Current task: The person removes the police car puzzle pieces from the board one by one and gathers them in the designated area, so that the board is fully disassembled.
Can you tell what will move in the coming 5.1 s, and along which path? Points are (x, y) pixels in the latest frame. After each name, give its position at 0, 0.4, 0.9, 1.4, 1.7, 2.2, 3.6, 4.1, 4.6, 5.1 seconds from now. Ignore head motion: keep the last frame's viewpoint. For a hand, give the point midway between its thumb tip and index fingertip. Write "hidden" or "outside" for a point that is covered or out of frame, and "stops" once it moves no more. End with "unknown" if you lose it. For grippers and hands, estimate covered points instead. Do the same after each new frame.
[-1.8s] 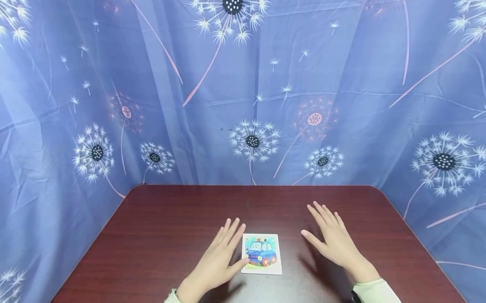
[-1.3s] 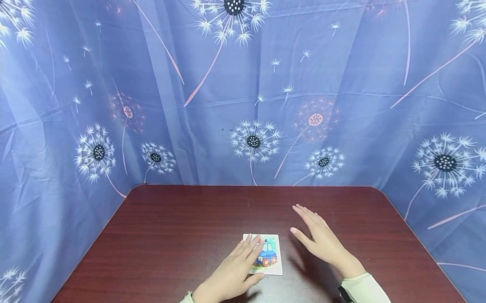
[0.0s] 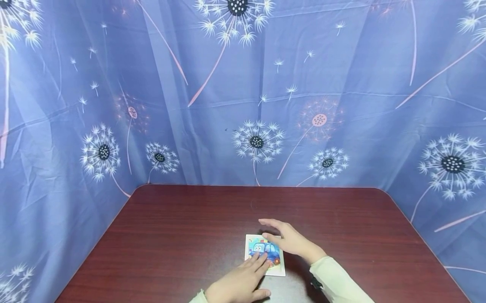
turquoise corner puzzle piece: (254, 242) (254, 242) (253, 243) (254, 242) (254, 242) (254, 242) (261, 231) (279, 221) (291, 220) (293, 221)
right hand: (264, 228) (258, 235) (255, 241) (256, 243) (256, 243) (256, 242) (265, 231) (282, 219) (294, 218) (296, 220)

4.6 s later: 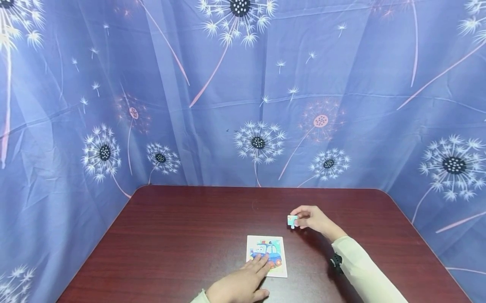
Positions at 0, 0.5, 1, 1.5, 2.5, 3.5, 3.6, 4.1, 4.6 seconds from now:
right hand: (295, 219) (298, 221) (298, 222) (298, 221) (275, 224) (263, 242) (263, 243) (264, 245) (267, 241)

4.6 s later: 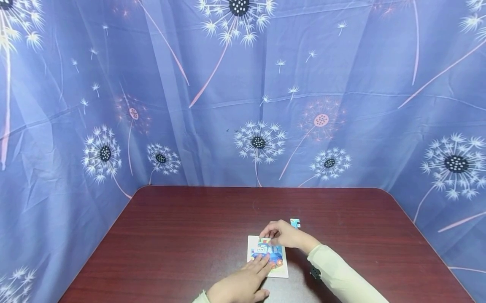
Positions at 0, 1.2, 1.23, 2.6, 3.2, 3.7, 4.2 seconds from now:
puzzle piece with red siren: (265, 242) (273, 228) (274, 227) (310, 222) stops
right hand: (267, 241) (276, 224) (277, 224) (313, 219) (314, 221) (313, 220) (303, 215)

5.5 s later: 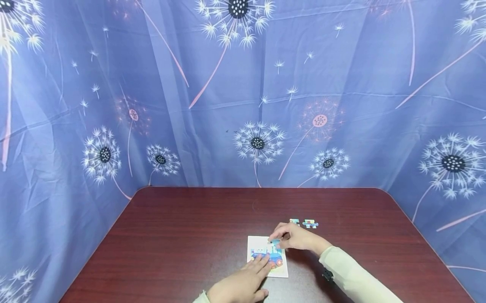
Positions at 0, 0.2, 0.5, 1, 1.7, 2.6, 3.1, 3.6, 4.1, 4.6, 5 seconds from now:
light blue corner puzzle piece: (275, 244) (276, 245) (277, 244) (276, 243) (274, 242) (303, 221) (321, 219) (327, 222) stops
right hand: (275, 244) (276, 247) (276, 249) (275, 245) (276, 241) (305, 219) (323, 216) (329, 221) stops

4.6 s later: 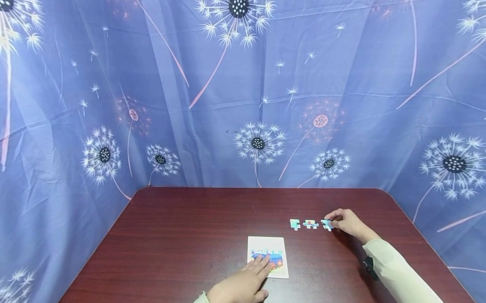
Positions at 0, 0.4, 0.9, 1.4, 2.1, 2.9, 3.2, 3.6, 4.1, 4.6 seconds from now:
puzzle piece with blue car hood: (255, 256) (255, 256) (255, 256) (255, 256) (255, 256) (256, 254) (256, 254) (256, 254) (257, 253) (264, 243)
right hand: (331, 223) (331, 223) (326, 216) (295, 220) (261, 243) (258, 252) (258, 253) (258, 253) (259, 250) (265, 241)

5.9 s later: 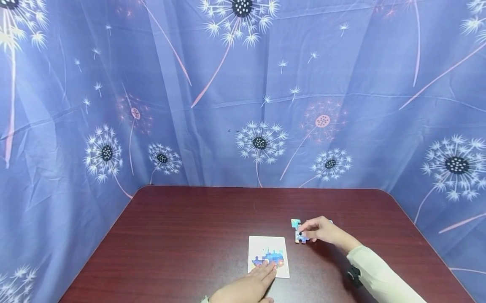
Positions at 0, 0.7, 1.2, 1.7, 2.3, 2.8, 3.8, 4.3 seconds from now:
right hand: (303, 233) (302, 234) (302, 234) (299, 232) (275, 244) (272, 252) stops

